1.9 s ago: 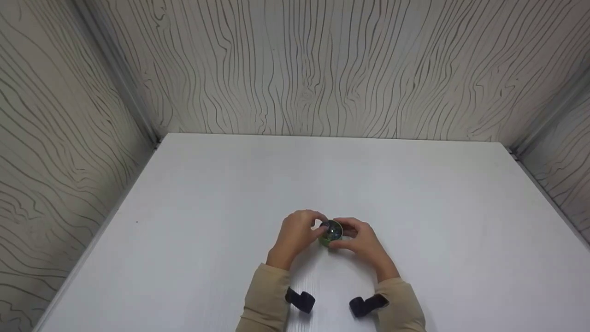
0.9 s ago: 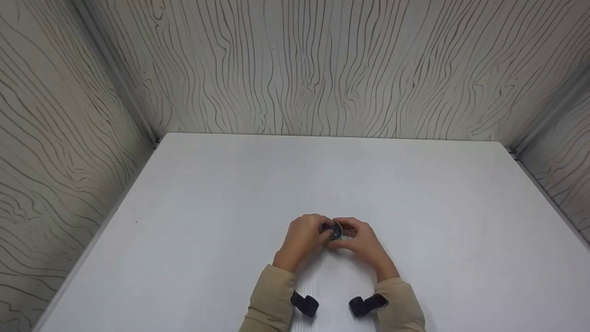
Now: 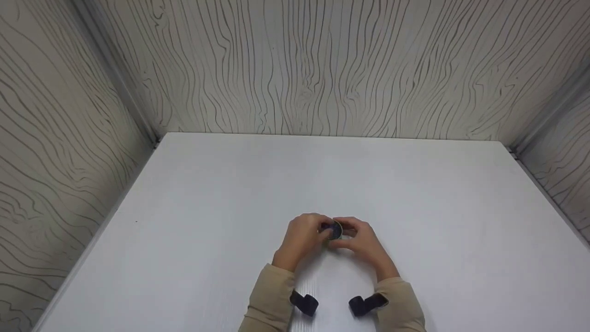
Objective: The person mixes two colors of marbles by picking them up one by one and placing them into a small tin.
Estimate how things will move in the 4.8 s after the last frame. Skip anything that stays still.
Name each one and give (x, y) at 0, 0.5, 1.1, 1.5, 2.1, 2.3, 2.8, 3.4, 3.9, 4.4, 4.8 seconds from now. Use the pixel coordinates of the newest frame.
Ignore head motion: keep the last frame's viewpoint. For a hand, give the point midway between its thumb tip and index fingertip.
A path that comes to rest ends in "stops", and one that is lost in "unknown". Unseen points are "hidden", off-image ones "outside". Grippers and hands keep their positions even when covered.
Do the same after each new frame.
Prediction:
left hand: (338, 234) (335, 232) (331, 228) (327, 227) (321, 227) (320, 228) (316, 228) (312, 229) stops

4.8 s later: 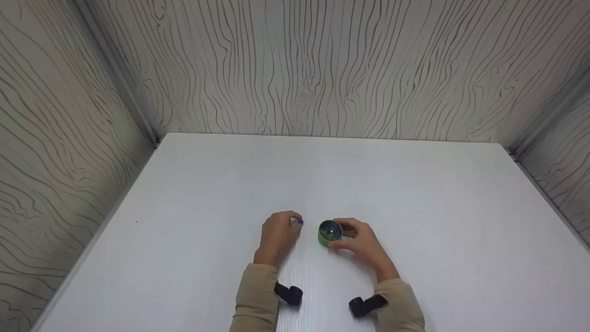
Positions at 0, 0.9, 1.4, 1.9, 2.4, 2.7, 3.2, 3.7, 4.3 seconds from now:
blue glass marble: (300, 222) (301, 222) (301, 220) (305, 219) (310, 220) (312, 220) (317, 221) (323, 224) (330, 227)
left hand: (308, 229) (309, 229) (309, 229) (313, 228) (317, 228) (320, 228) (325, 229) (331, 231) (337, 234)

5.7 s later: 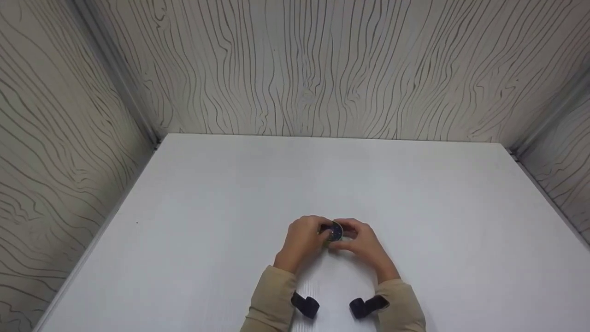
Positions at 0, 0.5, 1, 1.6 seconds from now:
left hand: (337, 235) (332, 229) (327, 223) unknown

